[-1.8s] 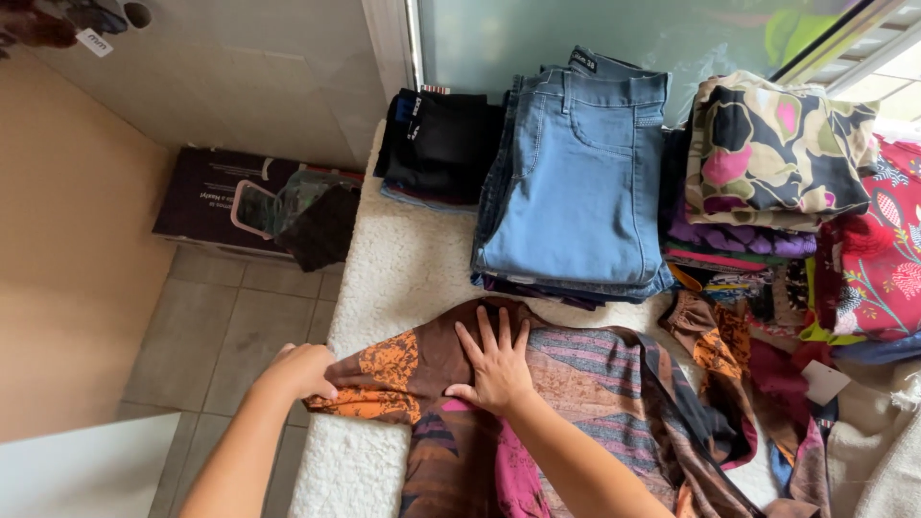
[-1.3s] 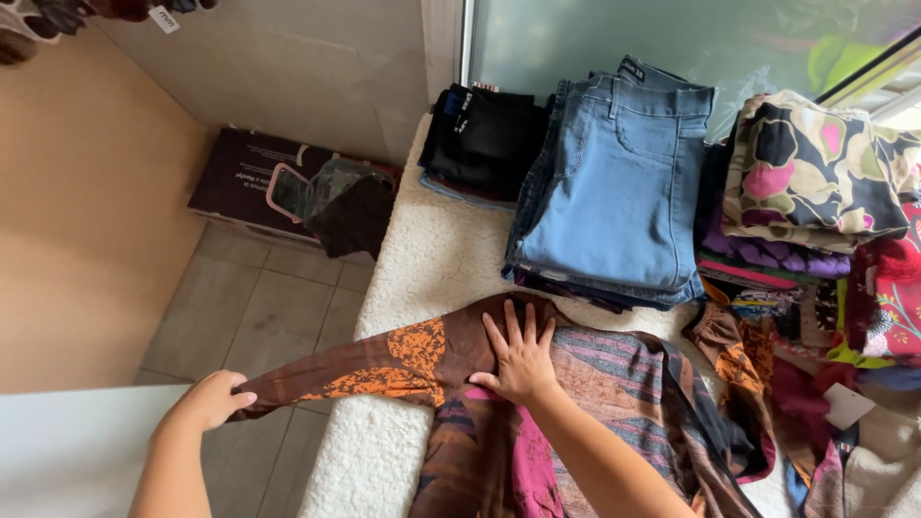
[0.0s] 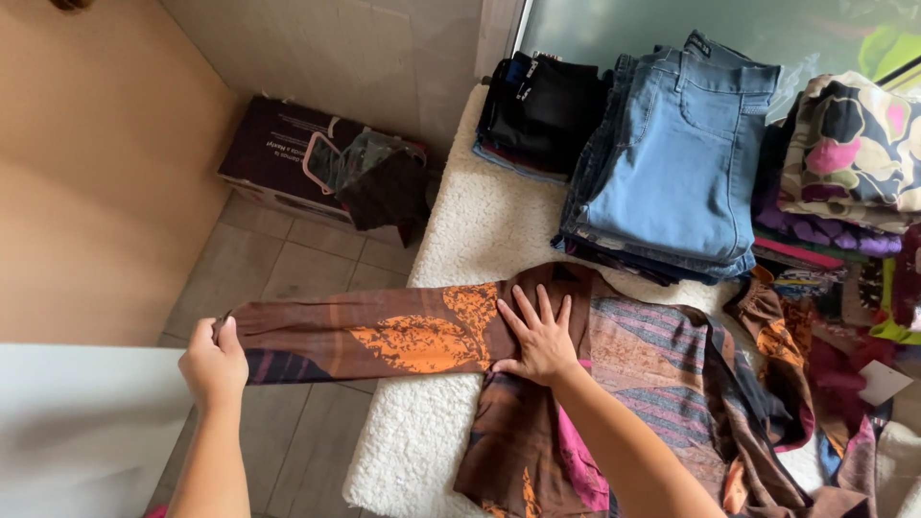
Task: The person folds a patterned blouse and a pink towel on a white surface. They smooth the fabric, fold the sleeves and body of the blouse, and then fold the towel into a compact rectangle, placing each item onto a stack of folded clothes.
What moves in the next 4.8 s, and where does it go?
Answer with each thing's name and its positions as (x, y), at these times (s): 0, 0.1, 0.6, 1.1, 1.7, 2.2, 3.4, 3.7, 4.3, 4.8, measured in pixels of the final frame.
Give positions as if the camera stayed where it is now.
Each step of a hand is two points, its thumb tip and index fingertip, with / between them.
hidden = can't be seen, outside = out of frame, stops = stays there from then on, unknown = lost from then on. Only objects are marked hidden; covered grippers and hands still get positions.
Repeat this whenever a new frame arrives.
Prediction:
brown patterned wrap blouse: (612, 417) (610, 418) (618, 417) (617, 419) (617, 425) (620, 426) (654, 453) (664, 453) (667, 461) (627, 436)
left hand: (228, 322)/(222, 327) (232, 327)/(224, 331) (354, 333)/(334, 305) (552, 466)/(561, 418) (576, 438)/(573, 391) (591, 499)/(595, 441) outside/(663, 517) outside outside/(644, 495) (619, 517)/(654, 503)
right hand: (491, 379)/(499, 305) (491, 381)/(499, 304) (495, 385)/(500, 304) (634, 450)/(633, 452) (623, 485)/(630, 487) (677, 510)/outside outside outside outside (674, 501)/(676, 488)

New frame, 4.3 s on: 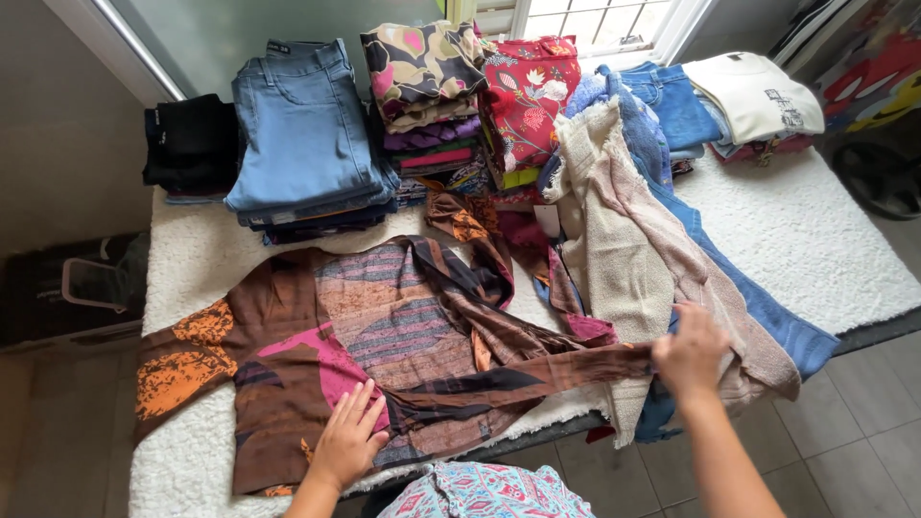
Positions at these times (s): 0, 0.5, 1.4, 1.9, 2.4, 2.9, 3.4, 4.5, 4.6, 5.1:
brown patterned wrap blouse: (374, 360) (365, 361) (365, 357) (363, 355) (366, 356) (367, 359) (365, 357) (366, 355) (366, 356) (355, 359)
left hand: (387, 434)/(383, 399) (387, 430)/(401, 401) (398, 436)/(408, 400) (399, 435)/(410, 398) (400, 435)/(411, 399) (400, 435)/(410, 399) (399, 434)/(410, 399) (406, 459)/(392, 407) (406, 462)/(391, 408) (451, 402)/(457, 383)
right hand: (664, 344)/(668, 312) (432, 393)/(428, 381) (523, 362)/(529, 345) (651, 323)/(656, 324) (687, 327)/(700, 323) (687, 318)/(708, 331) (695, 303)/(695, 309) (561, 371)/(576, 359) (560, 371)/(572, 358) (478, 380)/(483, 378)

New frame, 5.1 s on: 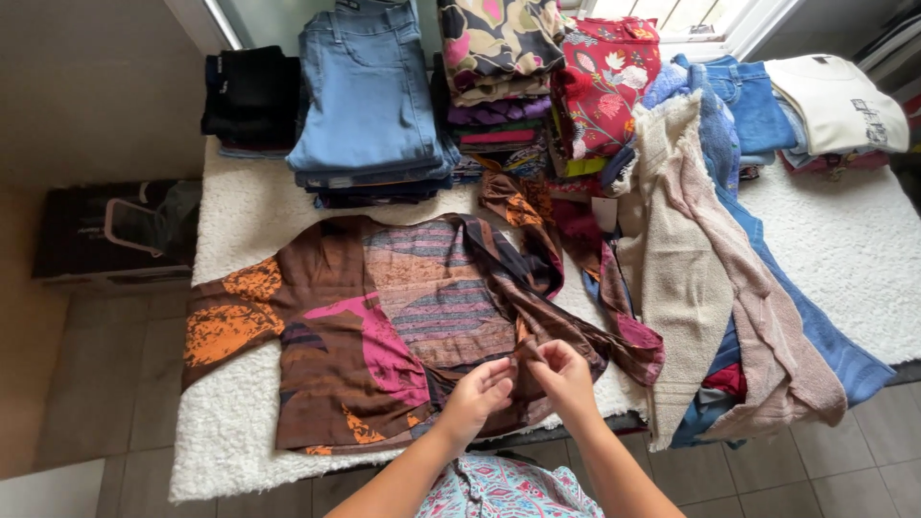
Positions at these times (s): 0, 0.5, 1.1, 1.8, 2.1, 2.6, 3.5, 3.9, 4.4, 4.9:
brown patterned wrap blouse: (410, 328) (399, 327) (399, 325) (391, 325) (395, 325) (406, 328) (400, 328) (404, 328) stops
left hand: (507, 382)/(509, 364) (338, 378)/(344, 380) (296, 380)/(300, 393) (352, 415)/(338, 370) (363, 427)/(348, 373) (367, 417)/(355, 372) (390, 391)/(386, 370) (446, 362)/(446, 358) (408, 389)/(411, 384) (426, 369)/(406, 358)
right hand: (529, 363)/(536, 362) (433, 410)/(432, 386) (448, 370)/(459, 374) (374, 432)/(377, 378) (401, 434)/(397, 374) (583, 368)/(603, 371) (446, 416)/(454, 413) (446, 427)/(452, 414) (519, 410)/(527, 410) (562, 372)/(568, 377)

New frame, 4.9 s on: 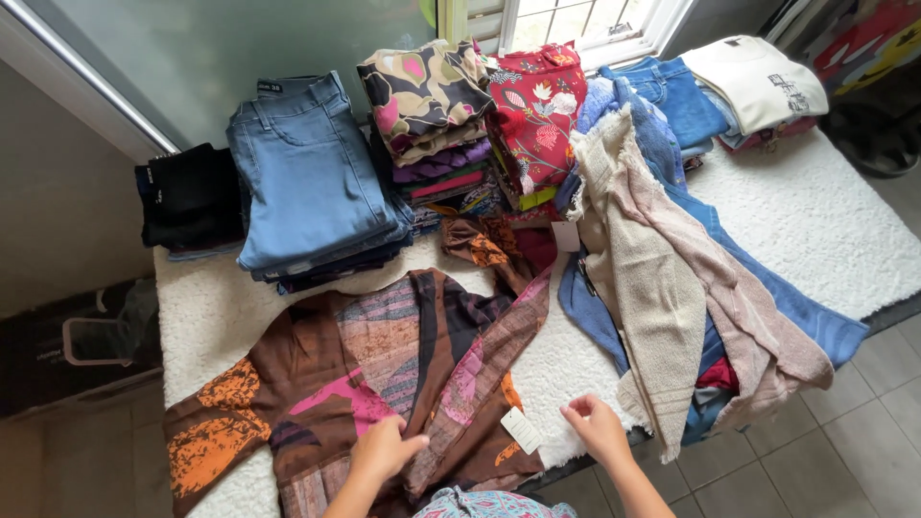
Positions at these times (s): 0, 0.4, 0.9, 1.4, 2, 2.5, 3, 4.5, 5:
brown patterned wrap blouse: (396, 396) (386, 386) (396, 387) (394, 372) (389, 384) (385, 377) (384, 380) (388, 399) (379, 405)
left hand: (426, 439)/(403, 431) (427, 297)/(414, 302) (408, 283)/(410, 283) (396, 291)/(397, 284) (402, 275)/(404, 276) (422, 284)/(411, 273) (410, 288)/(404, 277) (395, 466)/(391, 470) (399, 481)/(403, 479)
right hand: (561, 408)/(568, 410) (500, 283)/(518, 260) (594, 263)/(585, 260) (572, 289)/(577, 261) (499, 279)/(504, 283) (492, 269)/(494, 259) (425, 329)/(427, 274) (537, 466)/(544, 467) (442, 459)/(437, 452)

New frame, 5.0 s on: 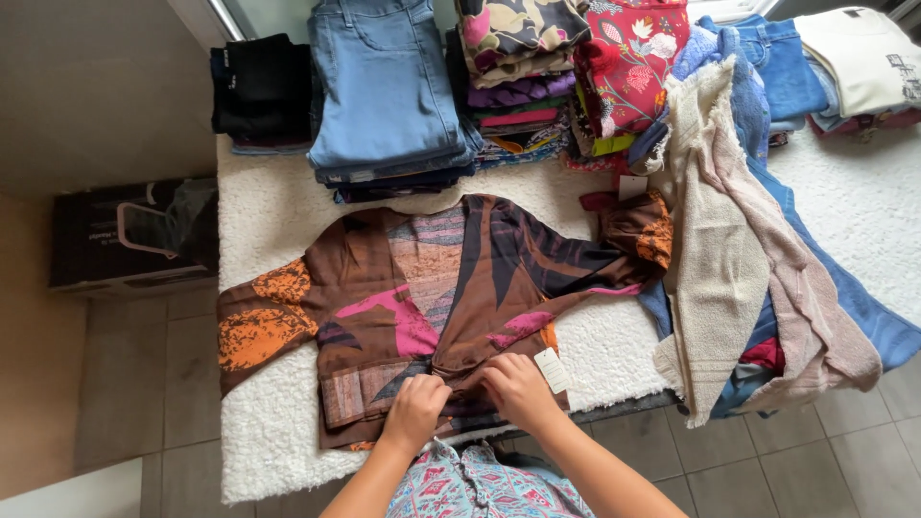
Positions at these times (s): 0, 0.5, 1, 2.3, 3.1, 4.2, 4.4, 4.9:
left hand: (441, 392)/(445, 392) (434, 391)/(439, 394) (434, 393)/(441, 395) (455, 396)/(443, 393) (430, 402)/(437, 398) (519, 419)/(518, 368) (527, 407)/(508, 366) (529, 358)/(518, 357)
right hand: (488, 378)/(484, 371) (468, 354)/(470, 356) (546, 318)/(537, 319) (774, 330)/(764, 331) (768, 315)/(768, 312) (536, 378)/(545, 351) (595, 356)/(598, 344) (615, 331)/(622, 339)

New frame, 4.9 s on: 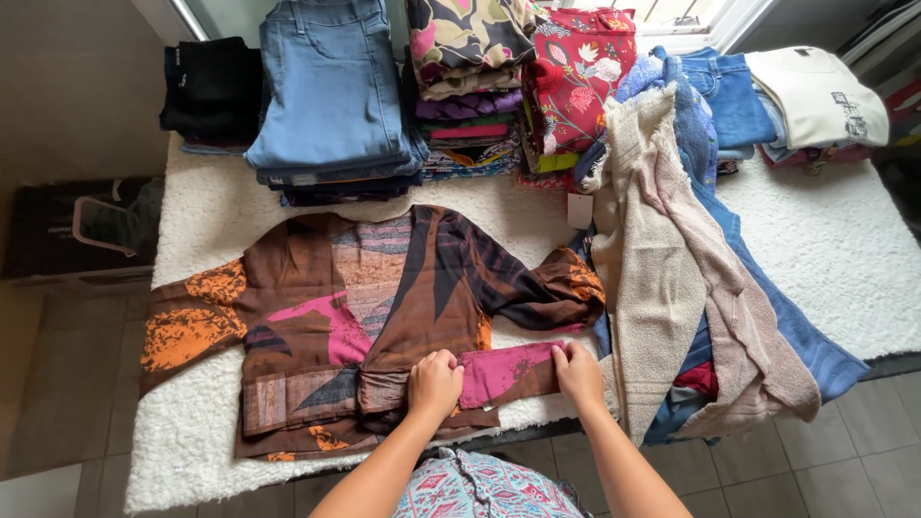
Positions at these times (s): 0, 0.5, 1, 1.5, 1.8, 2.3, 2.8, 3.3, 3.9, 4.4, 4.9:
left hand: (464, 370)/(453, 369) (481, 434)/(480, 378) (449, 444)/(435, 381) (319, 405)/(333, 378) (268, 400)/(284, 400) (336, 415)/(340, 411) (391, 440)/(391, 382) (391, 431)/(390, 385) (448, 333)/(449, 299) (476, 292)/(471, 251) (487, 289)/(477, 241)
right hand: (553, 347)/(562, 356) (556, 348)/(563, 354) (553, 350)/(564, 353) (550, 347)/(549, 353) (408, 368)/(411, 369) (396, 406)/(394, 386) (393, 406)/(393, 364) (449, 356)/(452, 342) (542, 300)/(547, 277) (709, 292)/(715, 279) (728, 396)/(706, 393)

